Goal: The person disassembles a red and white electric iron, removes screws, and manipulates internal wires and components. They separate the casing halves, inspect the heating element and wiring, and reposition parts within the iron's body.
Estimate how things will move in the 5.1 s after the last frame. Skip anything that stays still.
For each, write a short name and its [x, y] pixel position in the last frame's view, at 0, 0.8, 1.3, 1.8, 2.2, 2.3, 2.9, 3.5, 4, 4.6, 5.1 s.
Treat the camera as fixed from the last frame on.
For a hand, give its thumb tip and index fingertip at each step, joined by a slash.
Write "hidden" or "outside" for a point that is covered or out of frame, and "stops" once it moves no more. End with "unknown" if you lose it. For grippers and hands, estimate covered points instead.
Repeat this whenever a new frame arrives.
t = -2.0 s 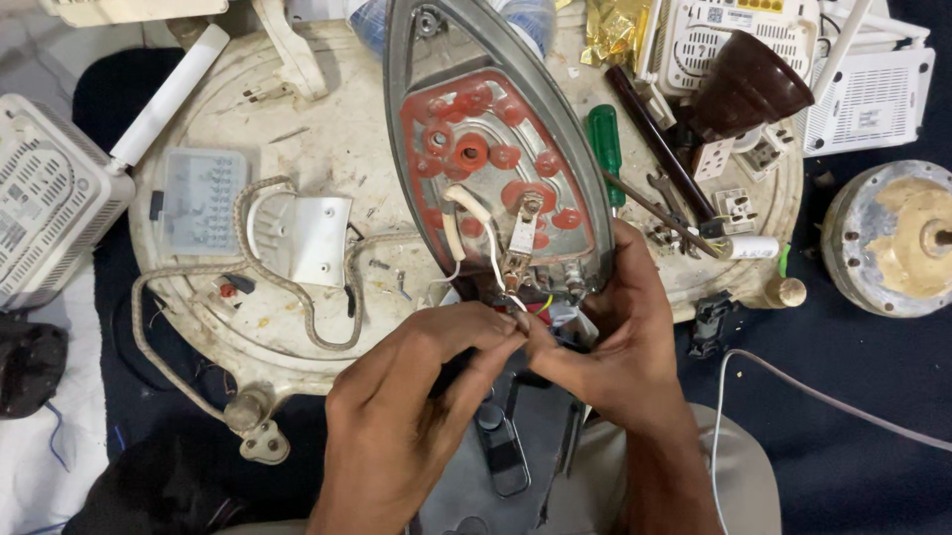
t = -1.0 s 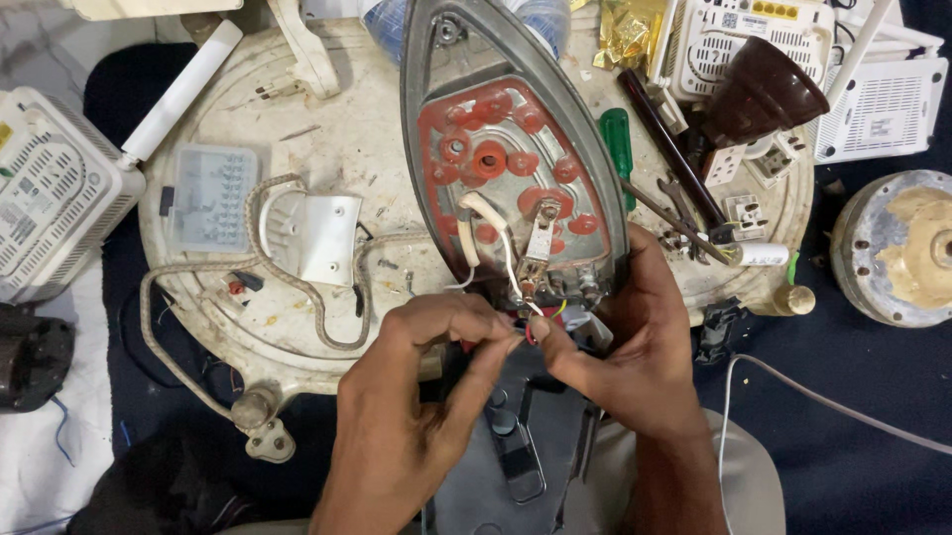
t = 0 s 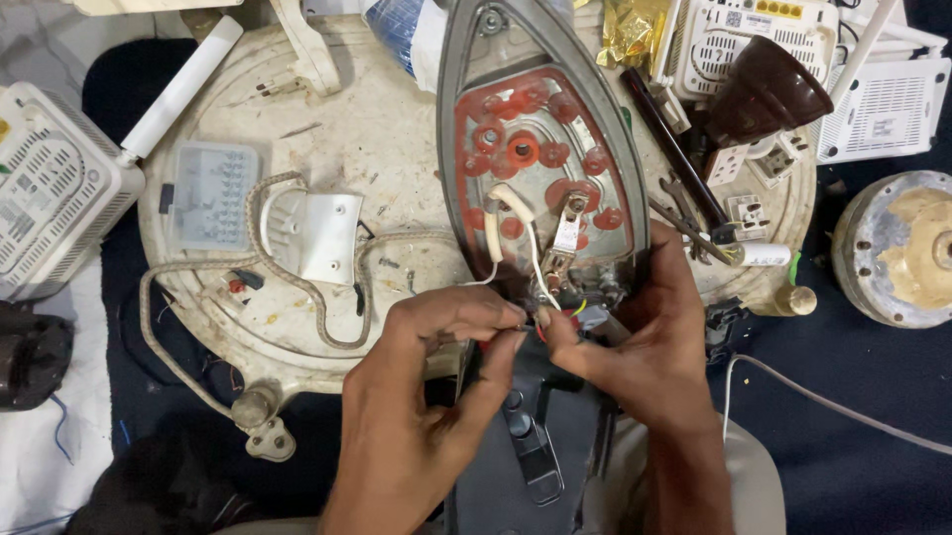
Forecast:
opened electric iron with metal soleplate and wiring: [543, 158] [534, 154] [528, 157] [520, 151] [517, 153] [517, 153] [524, 149] [523, 145] [528, 143] [525, 145] [520, 148]
left hand: [514, 347]/[482, 310] [524, 335]/[478, 300] [519, 328]/[510, 302] [510, 359]/[526, 305] [521, 371]/[534, 315] [522, 373]/[537, 318] [482, 376]/[511, 312] [489, 338]/[494, 297] [526, 344]/[501, 300] [525, 354]/[520, 315] [523, 349]/[515, 316]

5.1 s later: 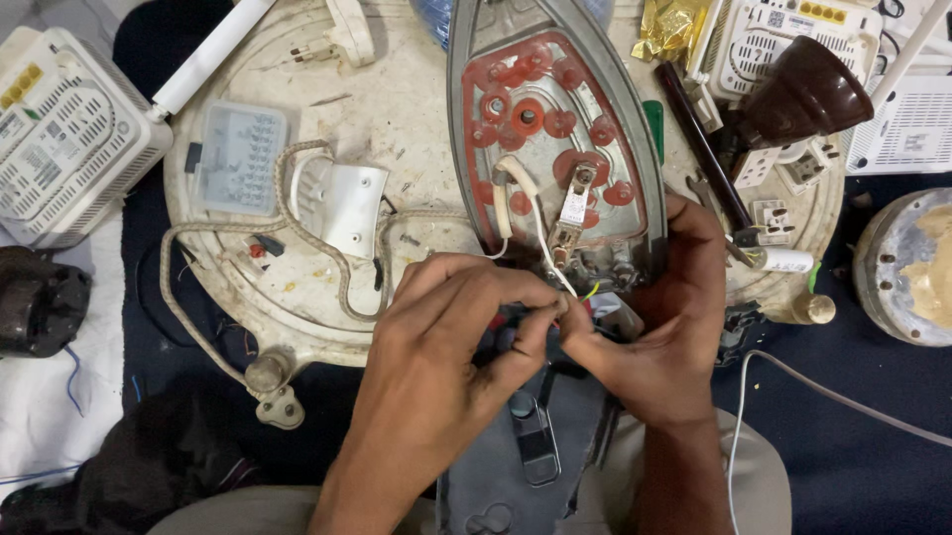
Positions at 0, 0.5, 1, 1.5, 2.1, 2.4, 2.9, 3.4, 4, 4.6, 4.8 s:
left hand: [546, 328]/[542, 294] [538, 324]/[534, 301] [553, 328]/[550, 297] [551, 337]/[543, 302] [544, 335]/[537, 300] [552, 337]/[544, 294] [555, 309]/[520, 274] [548, 313]/[524, 277] [552, 319]/[557, 290] [538, 299]/[492, 266] [533, 302]/[473, 280]

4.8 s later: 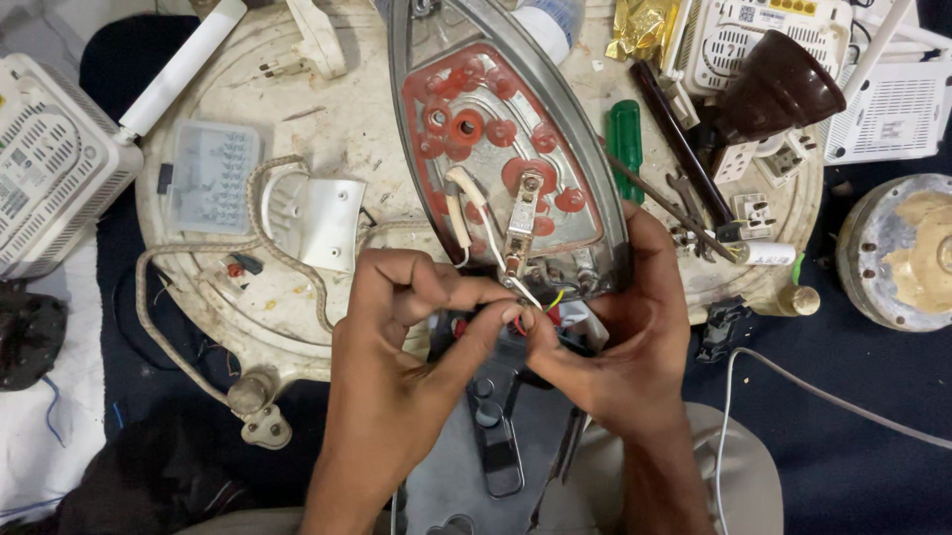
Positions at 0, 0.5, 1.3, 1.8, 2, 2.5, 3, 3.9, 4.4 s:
opened electric iron with metal soleplate and wiring: [503, 140] [507, 138] [490, 178] [477, 167] [481, 166] [494, 163] [512, 150] [519, 149] [523, 154]
left hand: [498, 312]/[435, 292] [501, 304]/[435, 298] [497, 308]/[427, 306] [498, 307]/[432, 305] [500, 307]/[433, 309] [522, 318]/[458, 310] [512, 319]/[443, 315] [522, 322]/[464, 291] [516, 327]/[493, 292]
right hand: [525, 320]/[607, 199] [521, 318]/[602, 198] [566, 287]/[608, 225] [573, 267]/[597, 216] [581, 267]/[600, 224] [575, 274]/[599, 189] [611, 250]/[606, 204] [611, 253]/[607, 213] [616, 258]/[617, 209]

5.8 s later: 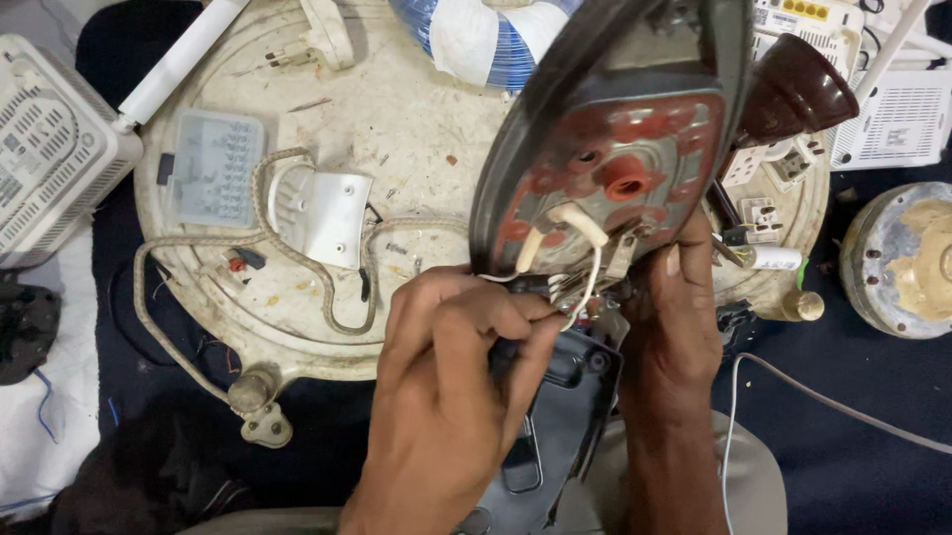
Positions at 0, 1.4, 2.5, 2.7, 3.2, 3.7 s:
opened electric iron with metal soleplate and wiring: [610, 155] [593, 158] [571, 134] [570, 133] [562, 128] [570, 129]
left hand: [550, 321]/[505, 315] [541, 313]/[472, 266] [532, 300]/[516, 276] [534, 300]/[518, 276] [536, 300]/[518, 276] [529, 301]/[519, 271]
right hand: [666, 260]/[652, 196] [651, 273]/[646, 209] [559, 302]/[628, 176] [559, 299]/[627, 171] [555, 296]/[622, 171] [555, 292]/[624, 177]

